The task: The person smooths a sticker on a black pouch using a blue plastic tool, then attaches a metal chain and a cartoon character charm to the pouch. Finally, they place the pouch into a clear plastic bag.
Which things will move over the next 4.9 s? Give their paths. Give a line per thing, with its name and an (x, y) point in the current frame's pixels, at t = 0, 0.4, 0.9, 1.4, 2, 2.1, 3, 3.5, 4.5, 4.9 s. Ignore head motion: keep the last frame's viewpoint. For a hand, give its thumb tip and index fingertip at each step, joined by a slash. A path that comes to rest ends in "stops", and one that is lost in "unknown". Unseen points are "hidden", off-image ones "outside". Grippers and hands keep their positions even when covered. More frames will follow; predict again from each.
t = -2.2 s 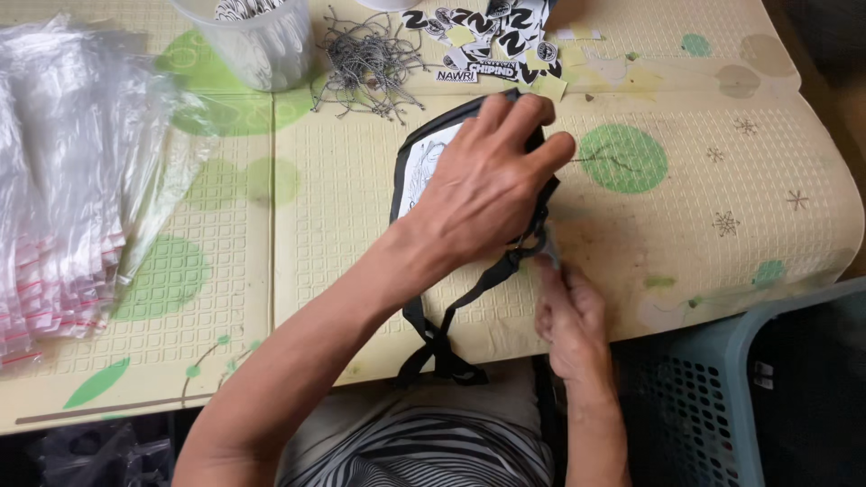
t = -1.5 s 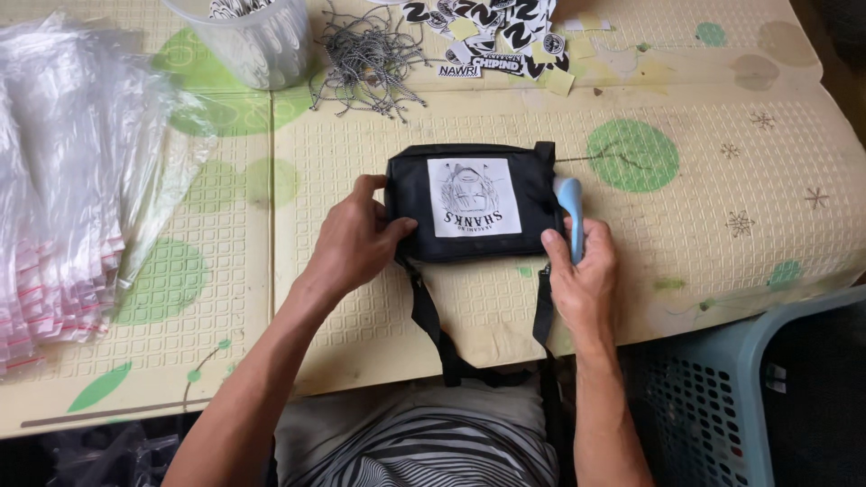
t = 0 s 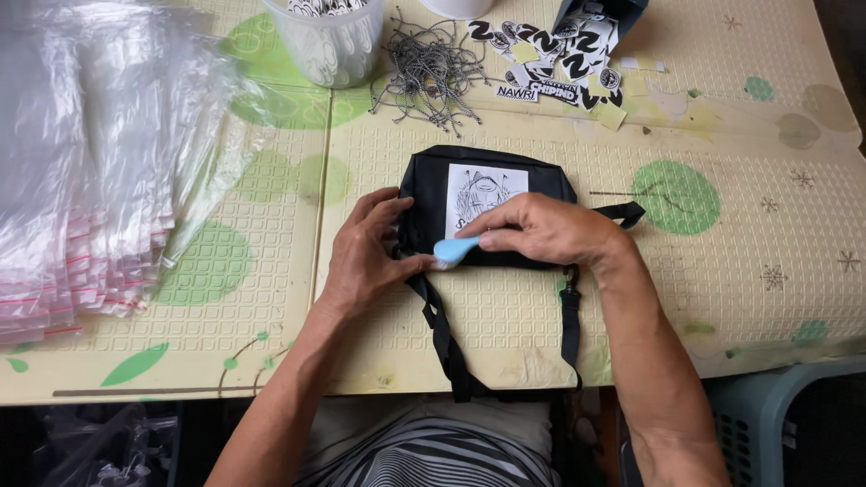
light blue plastic brush: (467, 246) (488, 268) (504, 196) (539, 219) (518, 164) (517, 239) (590, 206) (459, 248) (620, 267) (587, 259)
left hand: (437, 266)/(410, 200) (438, 262)/(417, 202) (444, 262)/(421, 204) (446, 260)/(422, 204) (446, 261)/(424, 206) (447, 259)/(423, 205) (451, 260)/(424, 208) (445, 269)/(421, 207) (583, 261)/(572, 209) (548, 209)/(552, 203)
right hand: (479, 241)/(456, 238) (498, 260)/(473, 263) (513, 209)/(496, 197) (548, 229)/(529, 224) (533, 176)/(517, 157) (526, 227)/(507, 222) (602, 223)/(583, 215) (474, 256)/(456, 237) (624, 285)/(630, 263) (590, 283)/(589, 257)

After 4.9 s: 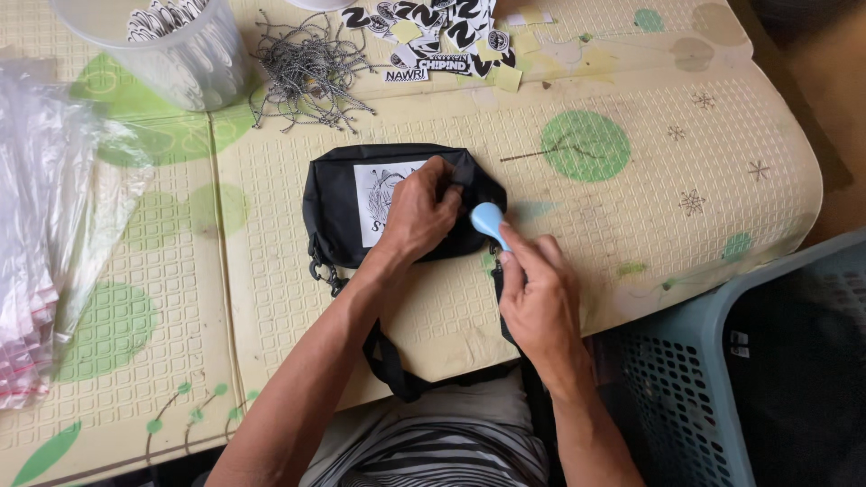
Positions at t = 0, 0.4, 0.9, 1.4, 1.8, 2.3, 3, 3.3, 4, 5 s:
light blue plastic brush: (498, 230) (487, 204) (538, 225) (529, 214) (505, 206) (442, 222) (445, 260) (585, 169) (583, 147) (543, 196)
left hand: (458, 187)/(461, 181) (449, 191)/(451, 182) (504, 226)/(474, 161) (471, 223)/(458, 190) (445, 213)/(449, 187) (413, 196)/(415, 174) (427, 198)/(432, 176) (473, 233)/(480, 197) (491, 246)/(485, 192) (491, 244)/(504, 207)
right hand: (506, 253)/(499, 228) (495, 224)/(482, 200) (553, 248)/(546, 219) (538, 237)/(537, 209) (518, 236)/(511, 207) (458, 250)/(450, 217) (467, 282)/(449, 244) (563, 181)/(561, 188) (569, 176)/(579, 178) (551, 225)/(544, 191)

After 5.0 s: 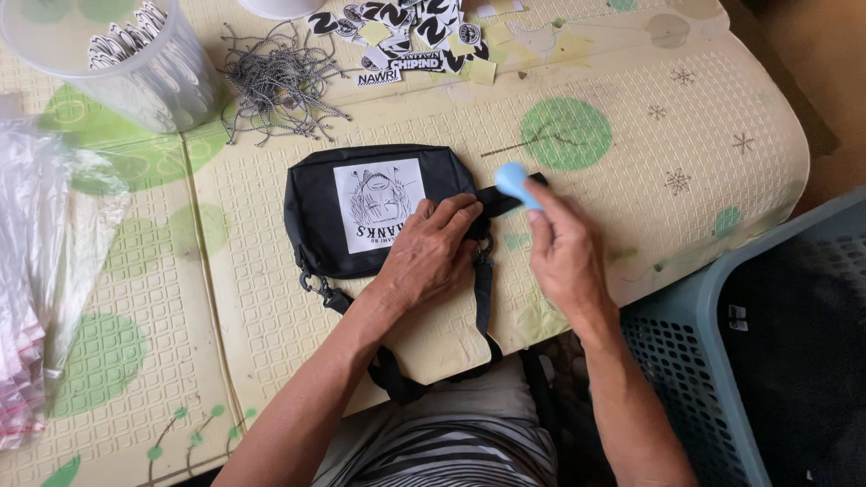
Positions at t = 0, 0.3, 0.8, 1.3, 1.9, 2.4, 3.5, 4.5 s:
light blue plastic brush: (522, 191) (527, 173) (318, 187) (425, 153) (414, 146) (413, 148) (373, 134) (362, 141)
left hand: (475, 243)/(485, 204) (464, 261)/(454, 221) (374, 263)/(350, 229) (383, 256)/(354, 226) (305, 198)/(285, 184) (332, 242)/(333, 224) (323, 187)/(283, 164) (314, 171)/(320, 177)
right hand: (533, 218)/(522, 185) (537, 200)/(530, 167) (339, 198)/(312, 184) (439, 178)/(421, 152) (429, 172)/(418, 140) (425, 171)/(419, 141) (387, 156)/(372, 122) (376, 147)/(363, 130)

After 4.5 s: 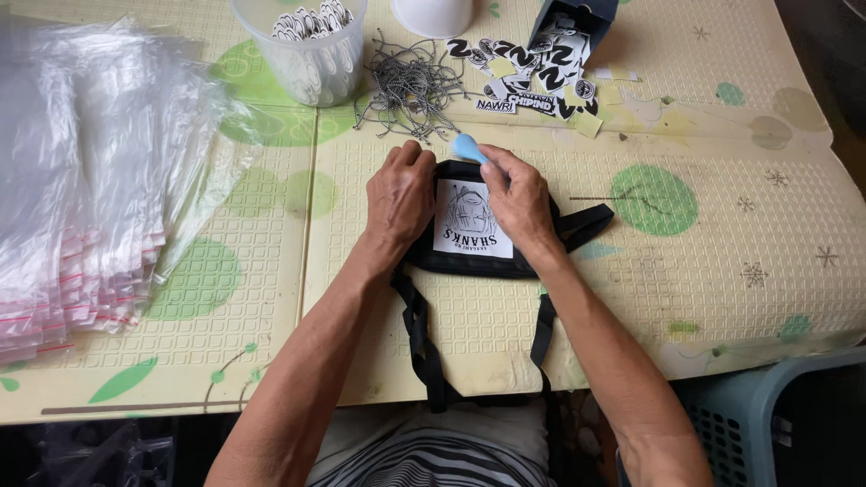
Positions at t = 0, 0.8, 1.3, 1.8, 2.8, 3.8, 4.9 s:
light blue plastic brush: (476, 154) (603, 190) (618, 211) (607, 200) (576, 200) (555, 189) (499, 328)
left hand: (426, 169)/(429, 176) (418, 179)/(426, 172) (552, 168)/(528, 181) (524, 186)/(518, 184) (521, 195)/(527, 178) (516, 197)/(501, 180) (516, 184)/(517, 184)
right hand: (487, 163)/(480, 145) (619, 201)/(604, 190) (620, 229)/(615, 205) (610, 214)/(603, 192) (575, 216)/(561, 197) (560, 204)/(542, 194) (507, 344)/(490, 315)

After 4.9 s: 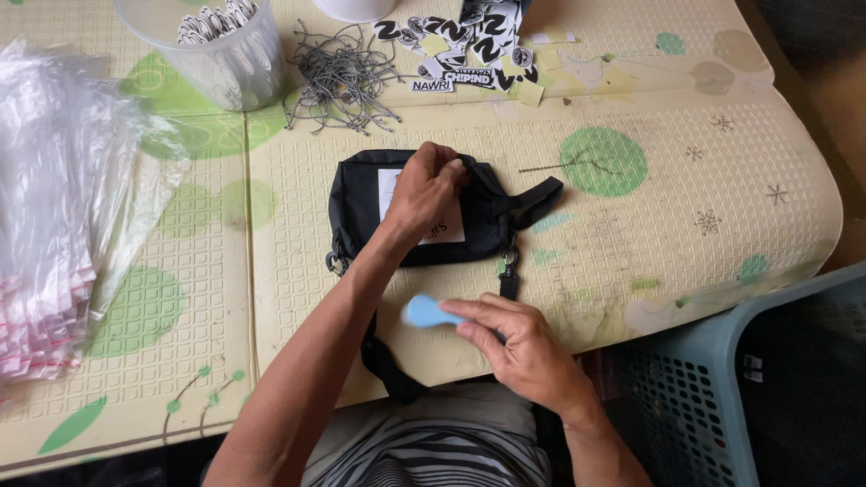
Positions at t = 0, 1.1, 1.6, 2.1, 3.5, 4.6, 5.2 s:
light blue plastic brush: (440, 314) (437, 278) (461, 255) (604, 219) (589, 216) stops
left hand: (456, 162)/(458, 162) (381, 226)/(383, 233) (383, 219)/(377, 229) (399, 255)/(381, 246) (375, 275)/(368, 242) (372, 267)/(366, 245) (373, 255)/(363, 244)
right hand: (459, 327)/(439, 301) (449, 302)/(444, 279) (471, 274)/(461, 257) (606, 243)/(609, 224) (474, 273)/(484, 258) (582, 473)/(586, 389) outside

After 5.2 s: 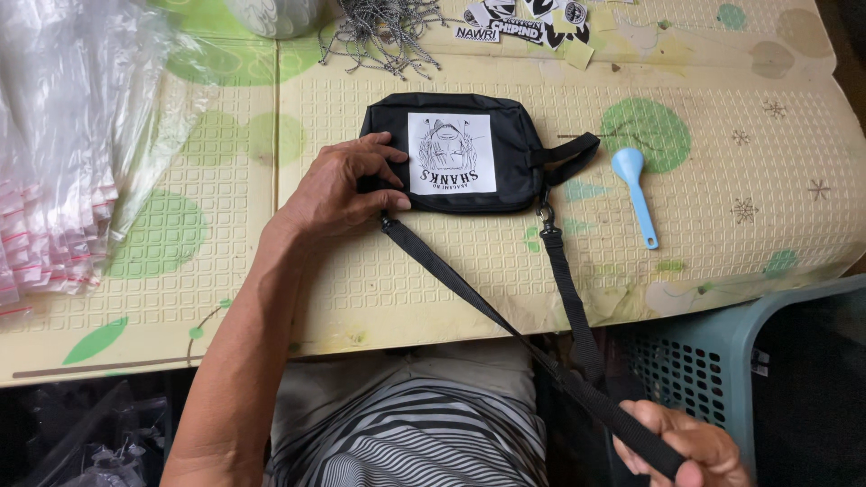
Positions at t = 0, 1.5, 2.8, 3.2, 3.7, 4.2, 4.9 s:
left hand: (406, 204)/(397, 193) (443, 185)/(427, 186) (430, 158)/(428, 161) (435, 171)/(433, 171) (450, 204)/(439, 188) (481, 191)/(479, 187) (484, 182)/(474, 182)
right hand: (687, 472)/outside (521, 221)/(531, 217) (361, 193)/(377, 196) (375, 198)/(386, 206) (470, 219)/(483, 215) (544, 239)/(544, 229) (519, 159)/(544, 137)

